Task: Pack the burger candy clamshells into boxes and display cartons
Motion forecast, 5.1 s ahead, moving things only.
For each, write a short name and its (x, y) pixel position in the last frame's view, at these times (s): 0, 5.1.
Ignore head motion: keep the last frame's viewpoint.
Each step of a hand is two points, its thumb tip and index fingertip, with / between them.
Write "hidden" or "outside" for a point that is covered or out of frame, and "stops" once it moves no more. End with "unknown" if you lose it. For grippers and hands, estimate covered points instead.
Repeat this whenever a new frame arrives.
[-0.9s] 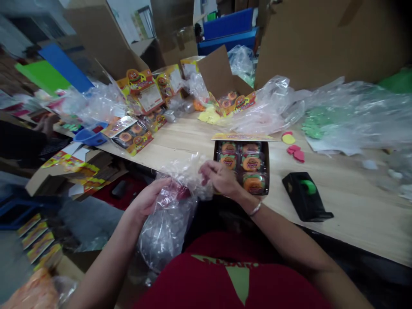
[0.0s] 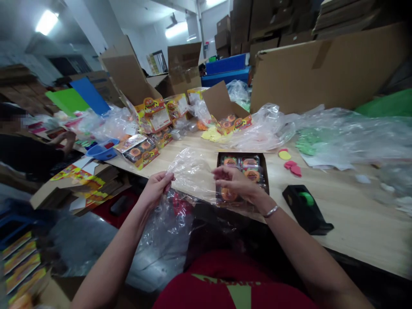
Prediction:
clear plastic bag: (180, 193) (237, 234)
left hand: (174, 174)/(173, 182) (217, 208)/(208, 209)
right hand: (216, 180)/(213, 175) (284, 218)/(282, 224)

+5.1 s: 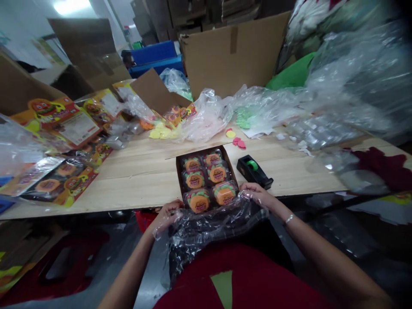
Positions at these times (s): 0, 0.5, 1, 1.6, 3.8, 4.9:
burger candy display box: (207, 179) (207, 179) (207, 179) (207, 179) (202, 187) (196, 166)
clear plastic bag: (209, 227) (209, 234) (204, 216) (205, 203) (203, 186) (197, 162)
right hand: (242, 192)/(243, 197) (235, 194)/(238, 201) (231, 184)/(235, 190) (230, 168)/(229, 169) (230, 176)/(231, 183) unknown

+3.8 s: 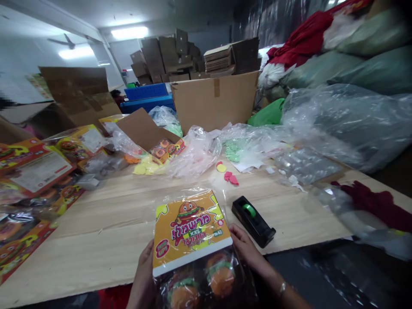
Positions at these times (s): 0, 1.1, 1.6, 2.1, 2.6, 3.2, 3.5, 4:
burger candy display box: (194, 253) (185, 242) (176, 216) (164, 220) (170, 220) (185, 224) (195, 229) (195, 229)
clear plastic bag: (196, 249) (187, 232) (176, 214) (158, 229) (160, 231) (176, 204) (186, 214) (181, 210)
left hand: (171, 247)/(164, 240) (139, 175)/(148, 188) (131, 166)/(141, 165) (137, 212)/(144, 198) (156, 198)/(154, 206) (154, 137)/(151, 142) (171, 152)/(172, 164) (114, 210)/(124, 204)

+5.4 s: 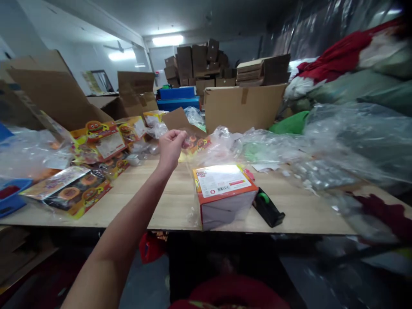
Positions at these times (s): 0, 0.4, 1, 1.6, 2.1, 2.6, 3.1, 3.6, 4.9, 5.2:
burger candy display box: (225, 196) (225, 196) (227, 189) (227, 189) (227, 193) (226, 190) (225, 188) (226, 188) (214, 173) (214, 173)
clear plastic bag: (218, 181) (218, 183) (222, 178) (226, 189) (229, 191) (227, 189) (231, 182) (234, 184) (221, 176) (222, 175)
left hand: (185, 134)/(185, 139) (185, 134)/(185, 136) (181, 159)/(179, 159) (192, 224)/(196, 222) (208, 224)/(213, 223) (214, 229)/(218, 225) (223, 197)/(224, 188) (229, 200)/(236, 195) (235, 187)/(234, 175) (236, 187)/(235, 174)

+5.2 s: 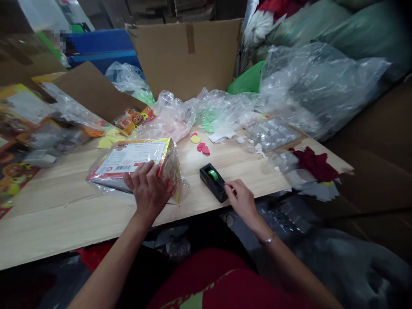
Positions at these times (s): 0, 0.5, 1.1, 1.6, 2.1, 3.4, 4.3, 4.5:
burger candy display box: (136, 168) (134, 169) (135, 173) (133, 172) (132, 174) (142, 173) (145, 171) (146, 166)
clear plastic bag: (142, 171) (139, 172) (140, 176) (138, 175) (136, 176) (140, 178) (151, 177) (150, 174)
strip of clear tape: hidden (221, 184) (218, 211) (169, 187) hidden hidden hidden hidden
left hand: (169, 179)/(159, 166) (171, 185)/(160, 167) (168, 188)/(159, 167) (168, 188)/(159, 168) (167, 193)/(156, 169) (117, 191)/(118, 173) (160, 183)/(158, 167) (163, 184)/(159, 166)
right hand: (222, 191)/(219, 194) (227, 191)/(229, 194) (219, 205)/(220, 210) (166, 188)/(173, 192) (172, 191)/(173, 182) (124, 198)/(128, 197) (219, 187)/(223, 190) (227, 191)/(228, 193)

